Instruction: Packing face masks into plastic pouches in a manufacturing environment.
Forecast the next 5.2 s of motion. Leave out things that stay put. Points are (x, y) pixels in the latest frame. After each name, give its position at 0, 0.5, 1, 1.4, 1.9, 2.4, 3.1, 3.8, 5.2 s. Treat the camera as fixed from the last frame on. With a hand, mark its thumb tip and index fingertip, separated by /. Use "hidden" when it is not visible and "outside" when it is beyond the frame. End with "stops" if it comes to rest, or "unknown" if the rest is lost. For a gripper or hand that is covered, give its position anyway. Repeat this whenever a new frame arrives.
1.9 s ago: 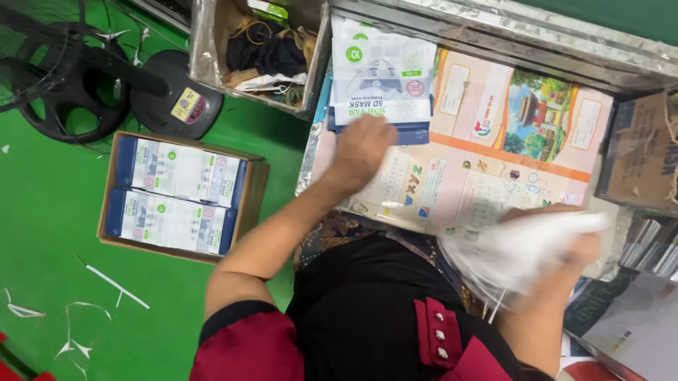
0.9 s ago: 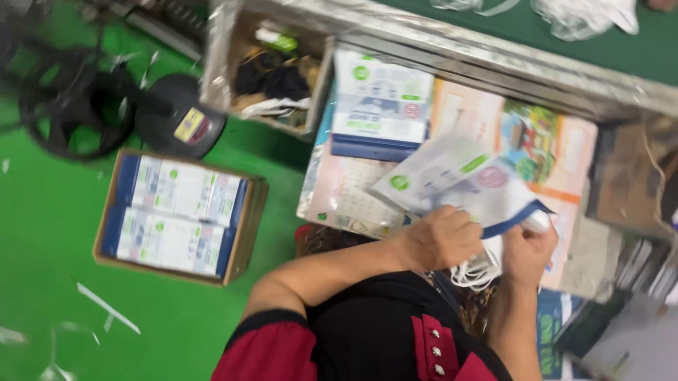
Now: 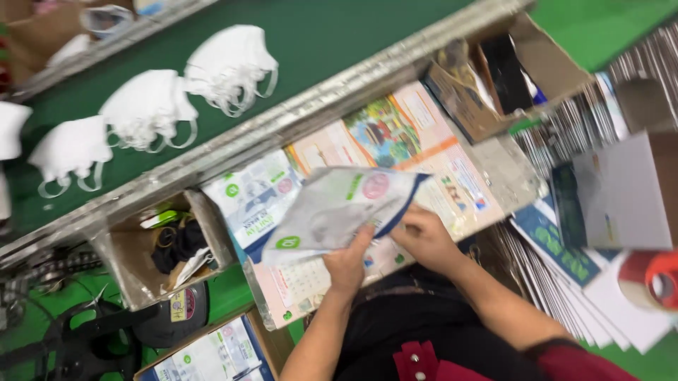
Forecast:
stack of white face masks: (231, 66) (231, 66) (231, 66) (222, 65) (329, 104) (361, 224) (349, 232) (386, 226) (350, 222)
white and blue mask pouch: (344, 210) (401, 229) (402, 220) (398, 155) stops
white and blue mask pouch: (254, 199) (254, 199) (254, 199) (254, 199) (254, 199) (254, 199) (254, 199) (269, 208) (326, 198)
left hand: (372, 229)/(366, 219) (407, 257)/(365, 231) (361, 231)/(362, 227) (281, 89)/(248, 29) (336, 127)/(338, 105) (369, 241)/(366, 208) (370, 240)/(358, 218) (284, 250)/(282, 237) (365, 236)/(365, 228)
right hand: (391, 237)/(389, 228) (428, 223)/(412, 216) (439, 192)/(436, 186) (502, 149)/(522, 125) (430, 175)/(422, 143) (401, 229)/(381, 211) (385, 237)/(371, 199) (424, 194)/(424, 179) (403, 231)/(400, 212)

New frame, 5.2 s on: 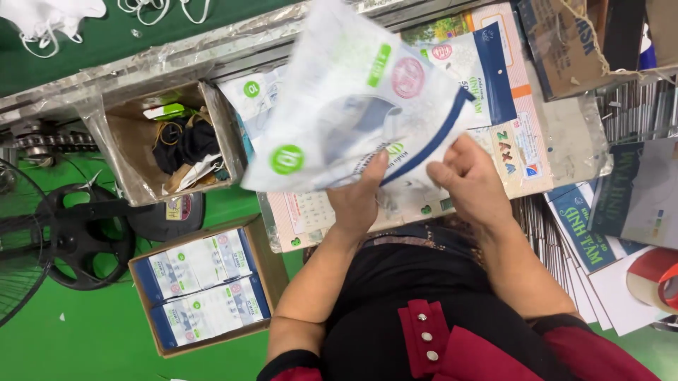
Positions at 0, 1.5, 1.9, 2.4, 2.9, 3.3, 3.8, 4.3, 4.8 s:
stack of white face masks: hidden hidden hidden hidden hidden outside outside (404, 194) (390, 188)
white and blue mask pouch: (355, 111) (462, 170) (476, 111) (477, 89) (486, 86) (489, 107) stops
white and blue mask pouch: hidden (334, 143) (330, 131) (288, 120) stops
left hand: (388, 165)/(390, 155) (422, 181)/(420, 171) (394, 188)/(372, 148) (352, 131)/(357, 104) (447, 115)/(440, 98) outside outside (381, 203)/(367, 159) (383, 196)/(366, 176)
right hand: (436, 168)/(437, 145) (512, 143)/(518, 137) (435, 129)/(471, 71) (437, 106)/(462, 59) (504, 150)/(518, 107) (530, 166)/(537, 118) (510, 127)/(521, 81) (421, 192)/(409, 170) (405, 195)/(395, 170)

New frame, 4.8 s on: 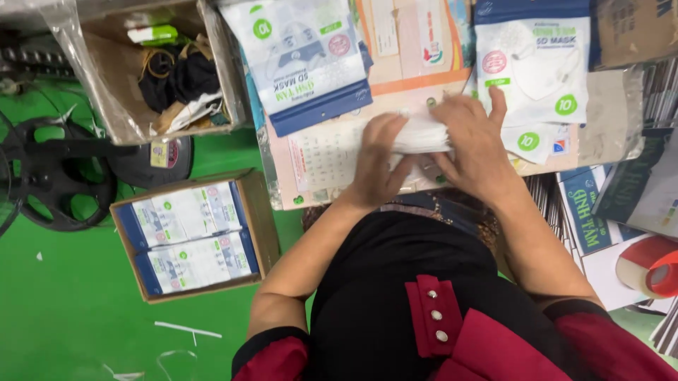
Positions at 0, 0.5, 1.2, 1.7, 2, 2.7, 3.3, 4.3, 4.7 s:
stack of white face masks: (422, 138) (430, 158) (437, 147) (480, 149) (420, 137) hidden hidden hidden hidden
white and blue mask pouch: (304, 61) (304, 61) (389, 64) (454, 93) (386, 88) (430, 107) (429, 156) (571, 41) (520, 31)
left hand: (412, 146)/(401, 119) (380, 145)/(375, 141) (390, 141)/(381, 145) (427, 184)/(420, 181) (392, 145)/(385, 105) (436, 154)/(439, 136) (389, 162)/(390, 151) outside outside
right hand: (434, 149)/(430, 118) (446, 167)/(423, 141) (442, 122)/(437, 103) (494, 126)/(501, 110) (451, 135)/(459, 117) (429, 165)/(435, 121) (504, 142)/(576, 95) (605, 68)/outside (555, 91)/(572, 42)

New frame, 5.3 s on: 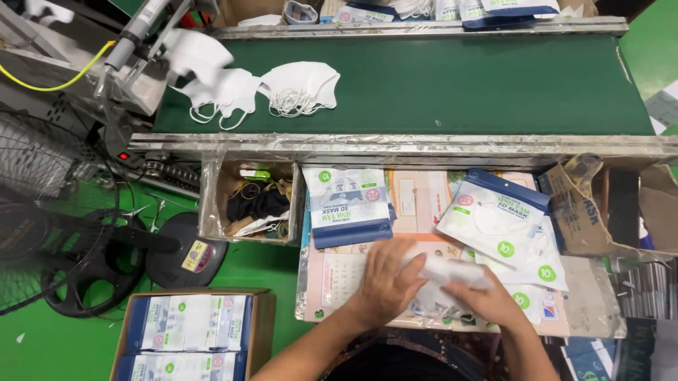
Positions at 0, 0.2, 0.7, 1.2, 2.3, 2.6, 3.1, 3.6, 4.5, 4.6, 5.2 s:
stack of white face masks: (445, 277) (437, 284) (424, 272) (430, 313) (426, 284) (440, 306) (372, 293) hidden hidden hidden hidden
white and blue mask pouch: (347, 204) (347, 204) (347, 204) (347, 204) (394, 227) (420, 242) (329, 265) (422, 263) (437, 277) (441, 287) (506, 233)
left hand: (431, 290)/(423, 259) (420, 291)/(427, 252) (413, 283)/(410, 263) (406, 301)/(405, 295) (392, 259)/(388, 262) (423, 305)/(412, 305) (356, 285)/(357, 261) (429, 299)/(425, 279) (407, 274)/(404, 272) (411, 282)/(407, 272) (421, 154)/(412, 108)
right hand: (447, 288)/(445, 271) (437, 293)/(430, 272) (421, 288)/(430, 254) (436, 319)/(421, 282) (430, 264)/(430, 250) (443, 275)/(443, 257) (404, 299)/(394, 279) (434, 331)/(427, 307) (470, 271)/(469, 268) (479, 280)/(478, 282) (538, 256)/(564, 234)

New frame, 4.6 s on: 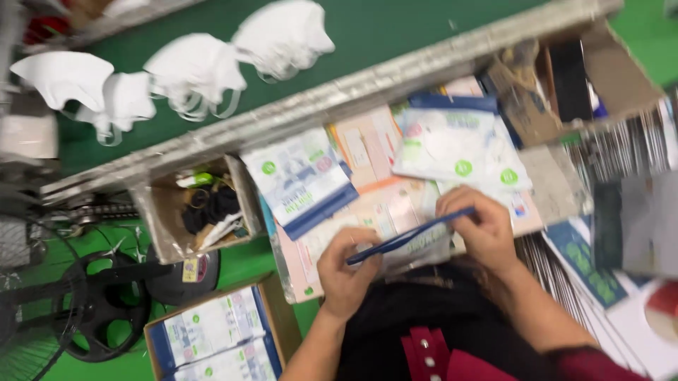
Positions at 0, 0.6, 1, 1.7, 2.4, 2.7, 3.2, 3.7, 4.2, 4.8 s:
stack of white face masks: (283, 37) (283, 37) (271, 14) (380, 261) (357, 276) (369, 290) (383, 271) (357, 288) (385, 294) hidden
white and blue mask pouch: (411, 241) (469, 146) (460, 140) stops
white and blue mask pouch: (300, 180) (300, 180) (300, 180) (300, 180) (300, 180) (300, 180) (283, 187) (333, 211) (349, 211) (376, 240)
left hand: (378, 250)/(371, 241) (352, 93)/(319, 43) (286, 33)/(283, 21) (399, 254)/(389, 221) (378, 241)/(362, 211) (363, 239)/(363, 227) (300, 225)/(300, 212) (348, 231)/(339, 229) (387, 259)/(379, 262) (386, 239)/(382, 222)
right hand: (448, 218)/(448, 220) (506, 159)/(528, 126) (529, 176)/(540, 148) (413, 205)/(407, 189) (392, 234)/(385, 216) (392, 238)/(378, 198) (408, 209)/(400, 200) (388, 204)/(381, 196) (406, 211)/(404, 191) (396, 225)/(390, 216)

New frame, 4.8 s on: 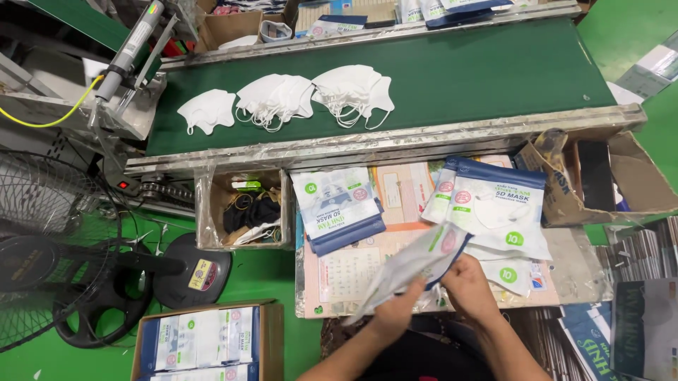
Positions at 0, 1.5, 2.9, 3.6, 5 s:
stack of white face masks: (352, 92) (352, 92) (427, 229) (407, 265) (420, 264)
white and blue mask pouch: (413, 270) (441, 274) (481, 206) stops
white and blue mask pouch: (337, 206) (337, 206) (337, 206) (337, 206) (356, 206)
left hand: (419, 278)/(418, 261) (395, 280)/(395, 276) (433, 256)/(434, 238) (401, 279)/(397, 250) (355, 232)/(350, 235)
right hand: (427, 272)/(423, 263) (466, 276)/(465, 275) (448, 245)/(446, 226) (418, 276)/(423, 242) (427, 247)/(421, 225)

